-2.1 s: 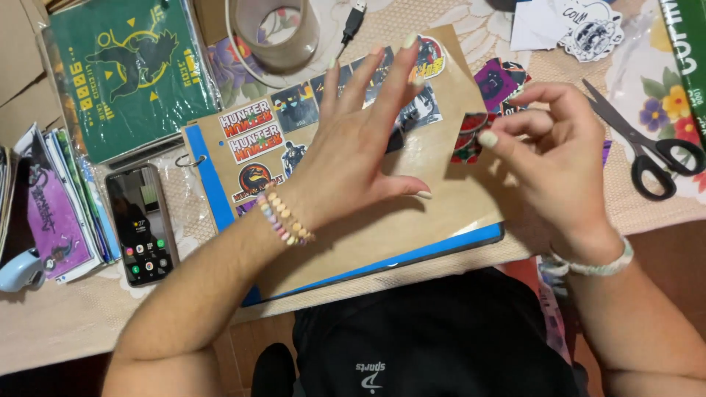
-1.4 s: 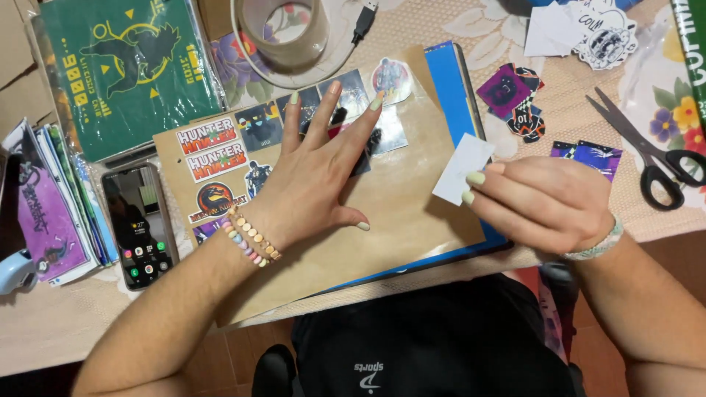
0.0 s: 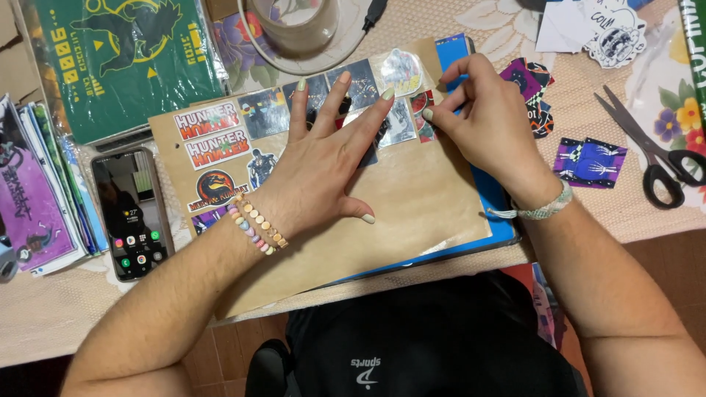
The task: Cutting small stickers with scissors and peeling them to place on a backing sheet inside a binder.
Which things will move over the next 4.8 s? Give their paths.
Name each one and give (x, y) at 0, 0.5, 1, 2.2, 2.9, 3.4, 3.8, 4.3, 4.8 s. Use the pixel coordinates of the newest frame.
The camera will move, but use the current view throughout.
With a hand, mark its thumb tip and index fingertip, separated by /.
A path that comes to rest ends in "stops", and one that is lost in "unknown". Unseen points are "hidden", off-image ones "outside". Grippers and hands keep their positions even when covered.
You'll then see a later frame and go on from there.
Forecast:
brown backing sheet: (322, 176) (322, 176) (322, 176) (343, 166) (343, 168) (349, 166) stops
red watermelon sticker: (424, 116) (424, 117) (426, 112) (455, 119) stops
purple square sticker: (521, 79) (521, 79) (521, 79) (521, 79) (481, 100) (468, 116) (474, 140) (466, 137) (459, 115)
left hand: (370, 228)/(384, 99) (372, 228)/(386, 100) (374, 232)/(324, 42) (432, 275)/(448, 199) (400, 251)/(425, 213) (416, 232)/(413, 198) (457, 149)/(435, 153) (455, 150)/(434, 153) (400, 210)/(395, 133)
right hand: (431, 112)/(447, 84) (429, 111)/(448, 89) (423, 125)/(427, 112) (537, 117)/(585, 55) (507, 83)/(517, 19) (487, 91)/(490, 31) (524, 119)/(630, 85) (513, 108)/(595, 49) (475, 101)/(498, 51)

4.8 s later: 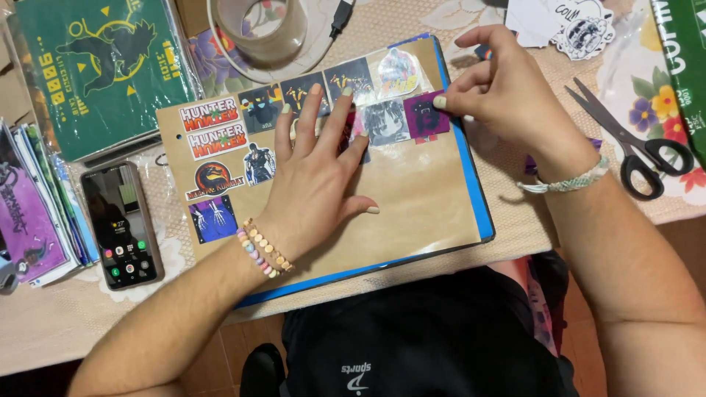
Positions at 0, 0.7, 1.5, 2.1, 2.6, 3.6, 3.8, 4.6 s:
brown backing sheet: (320, 170) (320, 170) (320, 170) (320, 170) (320, 170) (320, 170) (324, 163) (334, 153)
purple square sticker: (426, 115) (426, 109) (446, 174) (416, 292) (378, 272) (329, 244) (302, 194) (259, 196)
left hand: (374, 211)/(362, 136) (374, 212)/(362, 136) (390, 219)/(369, 163) (352, 321)/(385, 309) (363, 286)/(362, 289) (301, 266)/(268, 244) (260, 268)/(194, 202) (274, 257)/(243, 204)
right hand: (442, 100)/(461, 49) (436, 98)/(460, 47) (466, 170)/(500, 103) (416, 283)/(448, 283) (415, 263)/(395, 258) (353, 232)/(358, 228) (316, 187)/(318, 156) (271, 188)/(269, 158)

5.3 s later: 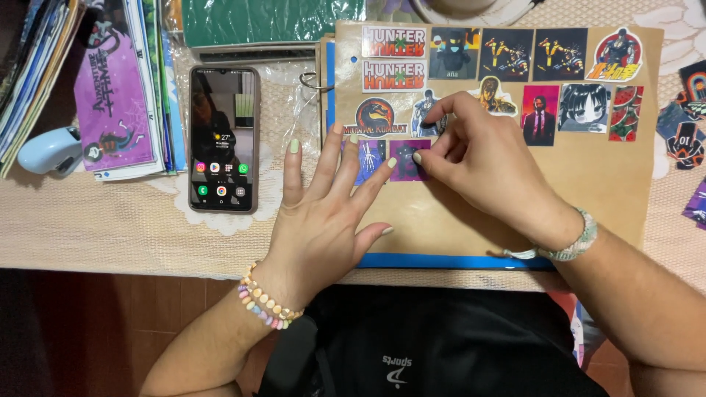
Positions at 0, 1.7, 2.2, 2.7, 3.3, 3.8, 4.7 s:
purple square sticker: (409, 160) (438, 171) (438, 171) (438, 171) hidden hidden hidden
black-handled scissors: outside outside outside outside outside (695, 270) (695, 282)
piece of clear tape: hidden hidden (528, 29) (641, 147) (671, 199) (654, 197) (643, 221)
right hand: (427, 156)/(432, 127) (502, 18)/outside outside outside (677, 333)/(673, 278) (662, 328)/(645, 272) (652, 336)/(643, 278)

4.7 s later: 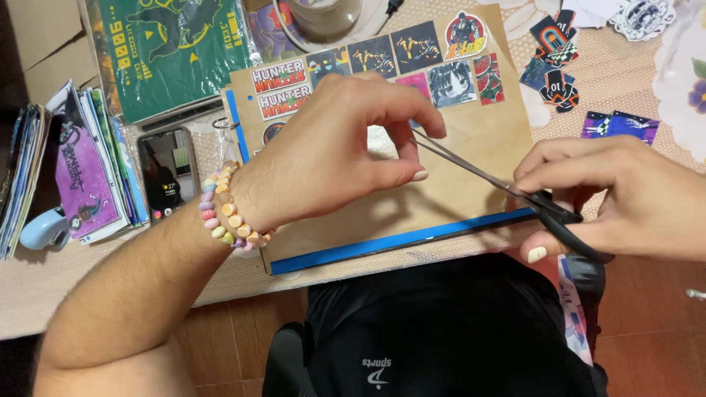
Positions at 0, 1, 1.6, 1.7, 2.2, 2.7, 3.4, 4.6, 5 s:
black-handled scissors: (524, 196) (521, 194) (613, 122) hidden hidden hidden hidden hidden hidden
piece of clear tape: (430, 154) (433, 151) (447, 161) (470, 148) (423, 60) (434, 50) (437, 40) (392, 39) (412, 27)
left hand: (420, 165)/(436, 141) (420, 174)/(447, 119) (433, 159)/(420, 20) (448, 147)/outside (416, 61)/outside (425, 56)/outside (394, 240)/(333, 247) (392, 44)/outside (407, 125)/(413, 113)
right hand: (532, 257)/(518, 209) (537, 252)/(517, 202) (612, 145)/(611, 118) (550, 134)/(557, 107) (438, 70)/(431, 23) (443, 55)/(455, 26) (477, 19)/(443, 26) (392, 92)/(418, 21) (438, 27)/(450, 10)

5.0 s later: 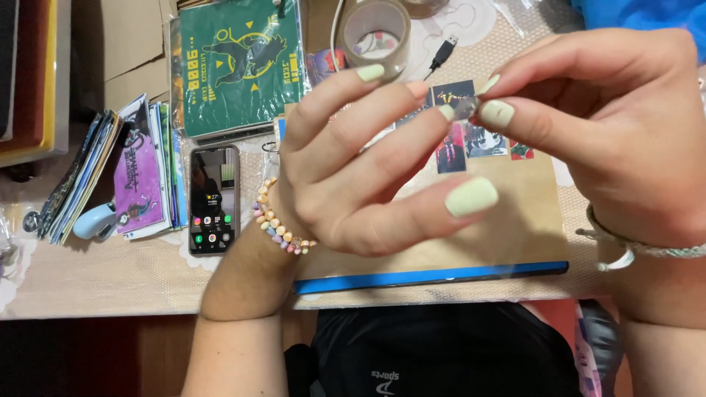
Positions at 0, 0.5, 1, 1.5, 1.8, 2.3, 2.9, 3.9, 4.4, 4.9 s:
black-handled scissors: hidden hidden hidden hidden hidden hidden hidden (639, 187) (697, 197) (523, 273)
piece of clear tape: (464, 108) (475, 132) (460, 112) (452, 126) (454, 159) (491, 128) (467, 115) (455, 131) (482, 175) (510, 202)
left hand: (455, 188)/(465, 183) (469, 228)/(480, 258) (440, 111)/(424, 80) (443, 123)/outside (447, 164)/(414, 15) (465, 178)/(388, 13) (453, 120)/(369, 2) (441, 125)/outside (467, 176)/(440, 84) (500, 206)/(462, 132)
right hand: (483, 105)/(494, 92) (488, 123)/(489, 108) (470, 119)/(477, 109) (461, 123)/(464, 139) (505, 136)/(477, 142) (498, 155)/(511, 133) (478, 113)/(496, 28) (656, 206)/(664, 179) (675, 238)/(690, 198) (492, 319)/(505, 281)

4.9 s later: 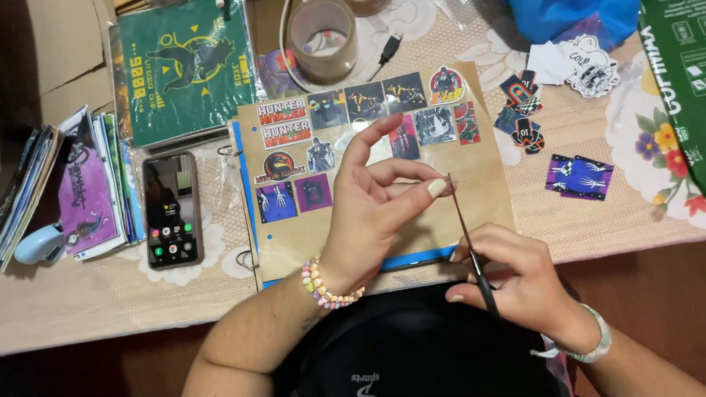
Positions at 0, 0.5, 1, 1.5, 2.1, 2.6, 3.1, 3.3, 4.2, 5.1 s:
black-handled scissors: (472, 251) (471, 246) (488, 275) (503, 267) (594, 148) (582, 137) stops
piece of clear tape: (450, 185) (449, 183) (413, 184) (403, 193) (287, 156) (261, 200) (269, 189) (283, 193) hidden hidden
black rainbow sticker: (520, 95) (520, 95) (520, 95) (520, 95) (520, 95) (517, 93) (515, 87) (509, 74) (390, 265) (340, 179)
left hand: (441, 189)/(403, 124) (438, 187)/(407, 124) (399, 182)/(388, 123) (395, 198)/(371, 127) (267, 218)/(195, 154) (265, 206)/(164, 184) (269, 218)/(209, 184) (285, 226)/(241, 189) (401, 275)/(317, 267) (309, 208)/(230, 158)
right hand: (450, 299)/(460, 262) (443, 281)/(464, 266) (542, 301)/(493, 319) (553, 301)/(500, 307) (590, 112)/(584, 101) (522, 84)/(531, 82) (536, 65)/(535, 72) (536, 58)/(539, 58) (441, 265)/(437, 268) (369, 183)/(365, 147)

